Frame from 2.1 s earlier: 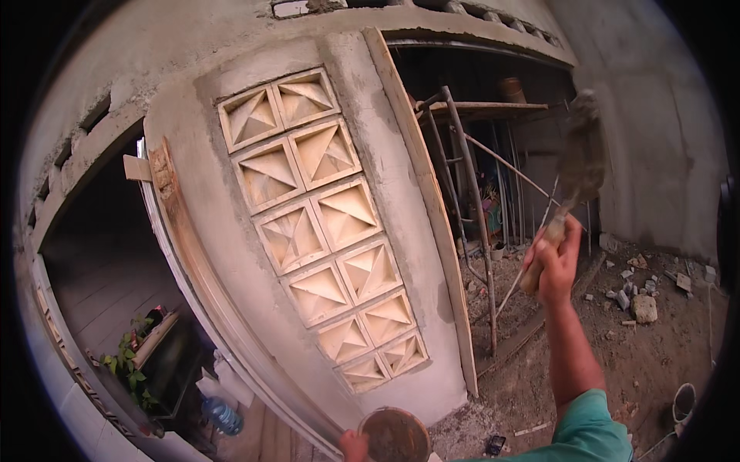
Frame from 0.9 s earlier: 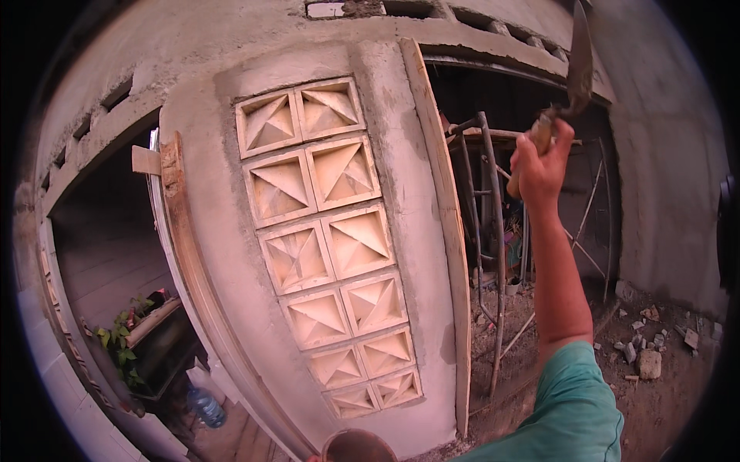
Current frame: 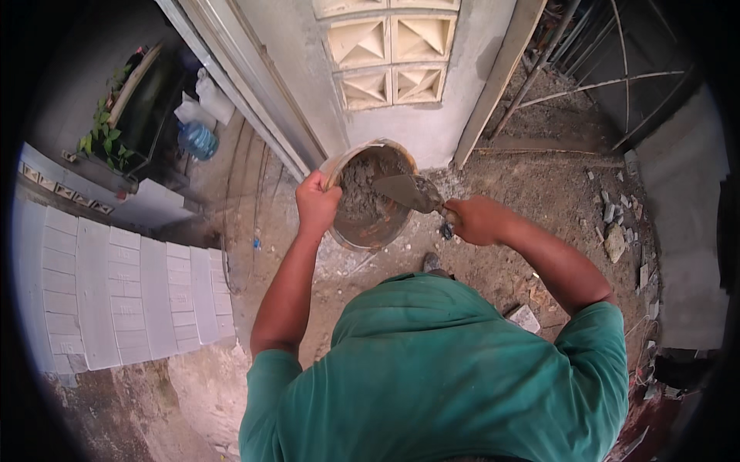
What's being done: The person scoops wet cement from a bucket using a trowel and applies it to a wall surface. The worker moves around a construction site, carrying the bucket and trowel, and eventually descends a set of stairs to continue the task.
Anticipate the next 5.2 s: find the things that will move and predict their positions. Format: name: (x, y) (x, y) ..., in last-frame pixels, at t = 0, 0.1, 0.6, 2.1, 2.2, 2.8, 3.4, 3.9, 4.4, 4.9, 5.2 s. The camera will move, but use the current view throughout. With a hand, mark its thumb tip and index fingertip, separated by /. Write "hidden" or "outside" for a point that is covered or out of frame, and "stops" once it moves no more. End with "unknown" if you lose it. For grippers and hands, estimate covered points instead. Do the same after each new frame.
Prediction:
metal trowel with wooden handle: (416, 196) (410, 206) (380, 229) hidden hidden hidden (631, 30) (421, 217) (474, 306) (455, 333) (468, 345)
orange cement bucket: (370, 194) (370, 202) (368, 205) (373, 158) (374, 155) (366, 109) (361, 170) (370, 207) (375, 236) (384, 254) (402, 268)
left hand: (333, 195)/(330, 195) (334, 193)/(329, 194) (339, 197)/(334, 200) (340, 150)/(337, 149) (341, 149)/(338, 148) (334, 135)/(330, 135) (326, 167)/(323, 169) (335, 209)/(335, 210) (354, 207)/(353, 208) (379, 226)/(375, 226) (383, 246)/(376, 246)
right hand: (462, 225)/(453, 213) (451, 224)/(442, 216) (415, 241)/(406, 232) unknown

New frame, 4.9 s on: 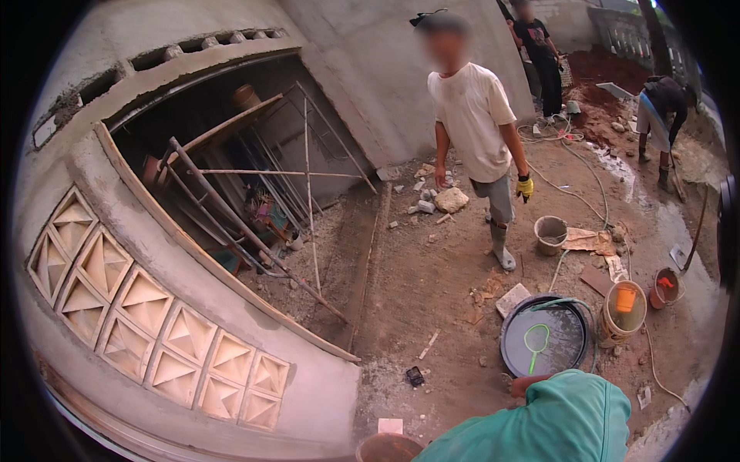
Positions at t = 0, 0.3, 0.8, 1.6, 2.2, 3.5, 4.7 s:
metal trowel with wooden handle: (506, 381) (512, 372) (455, 387) (449, 395) (433, 409) (435, 421) (422, 443)
orange cement bucket: (388, 450) (404, 440) (432, 415) (421, 404) (414, 414) (416, 418) (390, 439)
left hand: (362, 448)/(360, 451) (380, 450)/(376, 455) (405, 422)/(399, 427) (393, 419)/(388, 425) (388, 433)/(386, 440) (390, 436)/(389, 442) (370, 460)/outside
right hand: (520, 397)/(516, 394) (523, 390)/(521, 383) (489, 387)/(479, 382) (484, 386)/(475, 384) (473, 405)/(460, 398) (478, 407)/(461, 406) (472, 429)/(465, 429)

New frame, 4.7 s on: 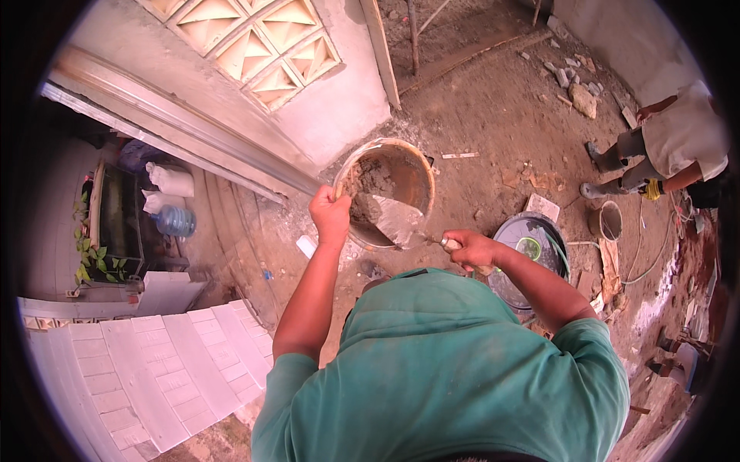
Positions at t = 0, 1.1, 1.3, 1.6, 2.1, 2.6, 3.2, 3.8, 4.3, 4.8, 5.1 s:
metal trowel with wooden handle: (405, 225) hidden hidden hidden hidden (473, 216) (495, 245) (487, 303) (483, 324) (460, 357) (438, 380)
orange cement bucket: (384, 193) (291, 184) (291, 178) (278, 163) (277, 170) (312, 199) (295, 253) (304, 265) (332, 227) (313, 233) (319, 226)
left hand: (345, 197)/(337, 204) (266, 189)/(263, 187) (268, 193)/(265, 192) (263, 195)/(261, 196) (258, 195)/(259, 196) (285, 208)/(282, 209) (293, 240)/(289, 242) (295, 256)/(290, 257) (304, 229)/(299, 227) (296, 227)/(291, 225) (307, 222)/(303, 219)

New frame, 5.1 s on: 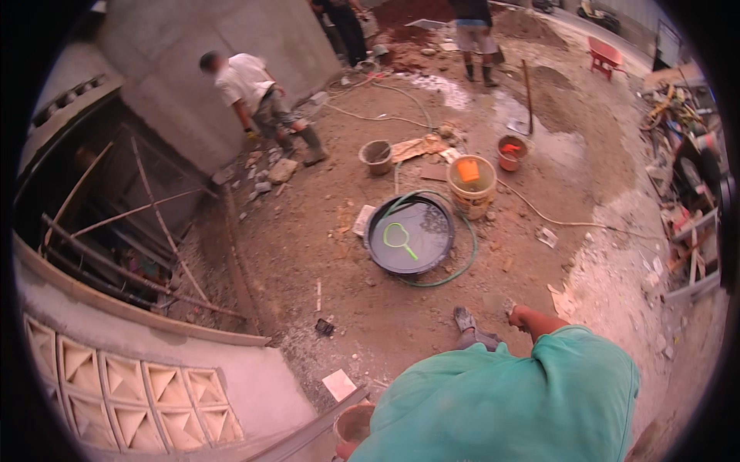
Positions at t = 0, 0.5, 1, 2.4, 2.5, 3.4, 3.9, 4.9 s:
metal trowel with wooden handle: (509, 307) (513, 303) (422, 270) (385, 259) (389, 270) (443, 255) (425, 236) (363, 210)
orange cement bucket: (356, 426) (354, 378) (378, 305) (380, 284) (374, 284) (306, 329) (289, 322) (259, 294)
left hand: (350, 435)/(348, 439) (337, 385)/(334, 391) (353, 318)/(349, 322) (360, 294)/(356, 297) (357, 294)/(353, 297) (301, 337)/(298, 341) (281, 336)/(278, 338) (254, 307)/(252, 309)
right hand: (511, 322)/(513, 323) (515, 313)/(517, 307) (462, 274)/(451, 268) (422, 260)/(409, 258) (420, 265)/(407, 263) (456, 273)/(458, 263) (432, 244)/(437, 242) (364, 215)/(370, 214)

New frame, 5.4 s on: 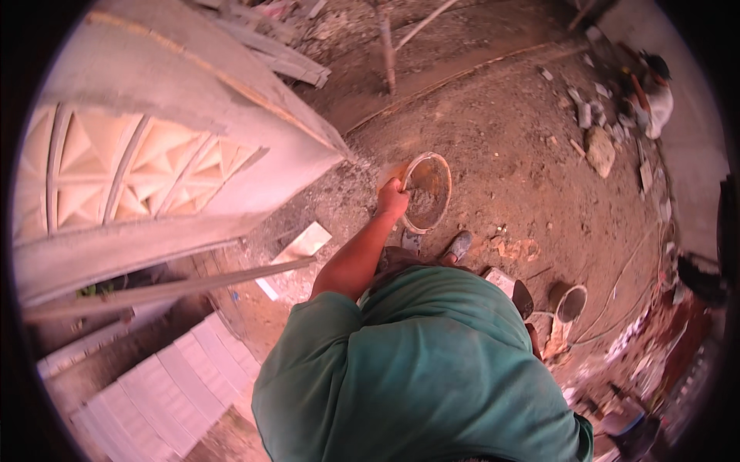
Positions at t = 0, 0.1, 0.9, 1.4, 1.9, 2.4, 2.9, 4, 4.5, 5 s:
metal trowel with wooden handle: (523, 303) (533, 289) (536, 238) (521, 214) (492, 210) (515, 267) (518, 304) (584, 248) (603, 213) (630, 177)
orange cement bucket: (422, 192) (415, 199) (367, 245) (339, 262) (313, 285) (345, 253) (412, 181) (529, 87) (546, 71) (541, 49)
left hand: (405, 193)/(398, 192) (396, 201)/(388, 202) (353, 249)/(347, 257) (332, 261)/(328, 265) (310, 281)/(306, 279) (327, 253)/(322, 256) (381, 176)/(375, 178) (506, 79)/(503, 75) (520, 62)/(516, 60) (517, 47)/(514, 45)
right hand: (520, 322)/(521, 324) (533, 307)/(533, 309) (542, 257)/(545, 255) (524, 233)/(526, 233) (501, 231)/(505, 232) (506, 294)/(513, 288) (506, 315)/(508, 317) (576, 258)/(576, 260) (597, 223)/(598, 226) (629, 187)/(627, 190)

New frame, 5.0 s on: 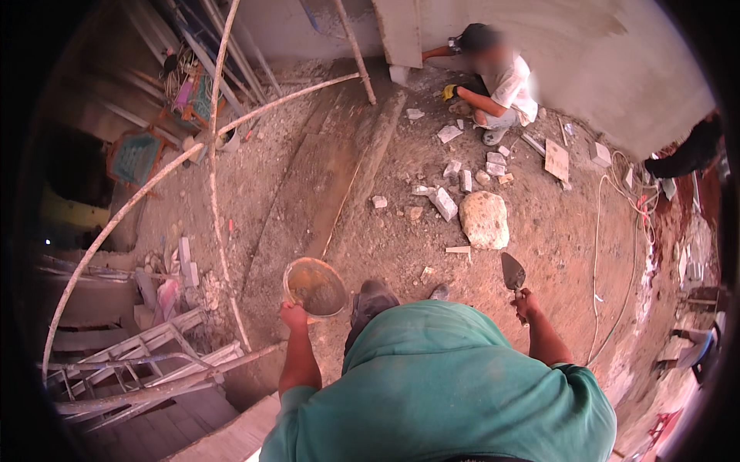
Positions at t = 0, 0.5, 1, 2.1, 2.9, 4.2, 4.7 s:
metal trowel with wooden handle: (513, 277) (495, 251) (454, 194) (458, 216) (415, 173) stops
orange cement bucket: (314, 289) (330, 238) (333, 206) (407, 163) stops
left hand: (301, 301)/(295, 308) (316, 253)/(310, 256) (322, 226)/(315, 229) (398, 180)/(395, 178) (389, 245)/(386, 237) (393, 244)/(389, 238) (416, 253)/(414, 249)
right hand: (513, 299)/(517, 294) (497, 267)/(502, 267) (466, 211)/(471, 206) (463, 235)/(468, 233) (420, 181)/(426, 181) (431, 200)/(437, 192) (468, 183)/(466, 177)

